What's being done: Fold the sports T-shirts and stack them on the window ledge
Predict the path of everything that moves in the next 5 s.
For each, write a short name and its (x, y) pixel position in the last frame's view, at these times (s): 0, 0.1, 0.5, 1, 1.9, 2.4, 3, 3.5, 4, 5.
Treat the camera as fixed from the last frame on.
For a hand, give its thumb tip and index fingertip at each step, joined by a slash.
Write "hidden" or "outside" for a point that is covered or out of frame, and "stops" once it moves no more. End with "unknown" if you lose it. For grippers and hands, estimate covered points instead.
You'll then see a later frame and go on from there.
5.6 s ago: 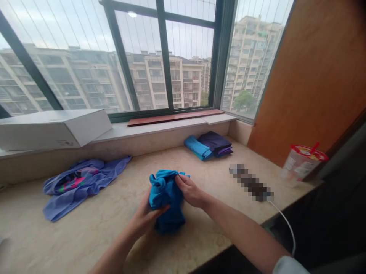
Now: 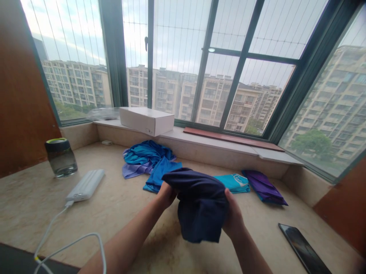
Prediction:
navy T-shirt: (200, 202) (206, 193) (205, 202) (131, 148) (118, 150) stops
royal and light blue T-shirt: (160, 174) (160, 174) (160, 174) (160, 174) (217, 201) (214, 193) (211, 185) (207, 195) (190, 185) (149, 161)
turquoise T-shirt with white logo: (233, 183) (233, 183) (233, 183) (233, 183) (233, 183) (233, 183) (233, 183) (233, 183) (230, 180) (197, 201)
right hand: (225, 189)/(210, 188) (239, 185)/(219, 181) (213, 190)/(211, 180) (208, 197)/(202, 189) unknown

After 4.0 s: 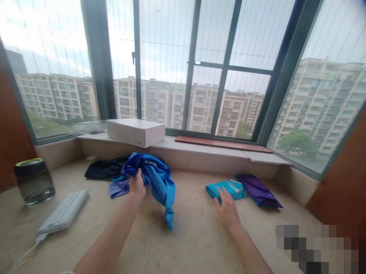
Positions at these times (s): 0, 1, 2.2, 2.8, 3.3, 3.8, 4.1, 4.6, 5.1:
royal and light blue T-shirt: (183, 201) (137, 179) stops
turquoise T-shirt with white logo: (225, 190) (192, 217) (201, 209) (201, 211) (220, 218) (156, 165) (147, 168) stops
purple T-shirt: (259, 191) (259, 191) (259, 191) (259, 191) (259, 191) (259, 191) (259, 187) (202, 208) (193, 216)
right hand: (216, 199)/(215, 190) (208, 199)/(208, 192) (191, 220)/(189, 201) (245, 190)/(238, 185) (214, 204)/(210, 210) (235, 183)/(235, 181) (252, 182)/(254, 181) (210, 187)/(202, 192) (201, 205)/(198, 200)

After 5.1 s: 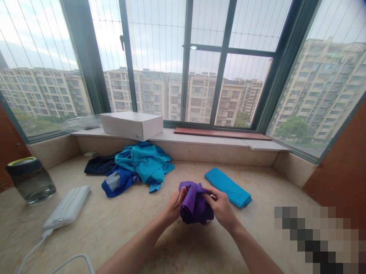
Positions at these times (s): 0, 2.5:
right hand: (202, 193)/(199, 188) (227, 195)/(226, 189)

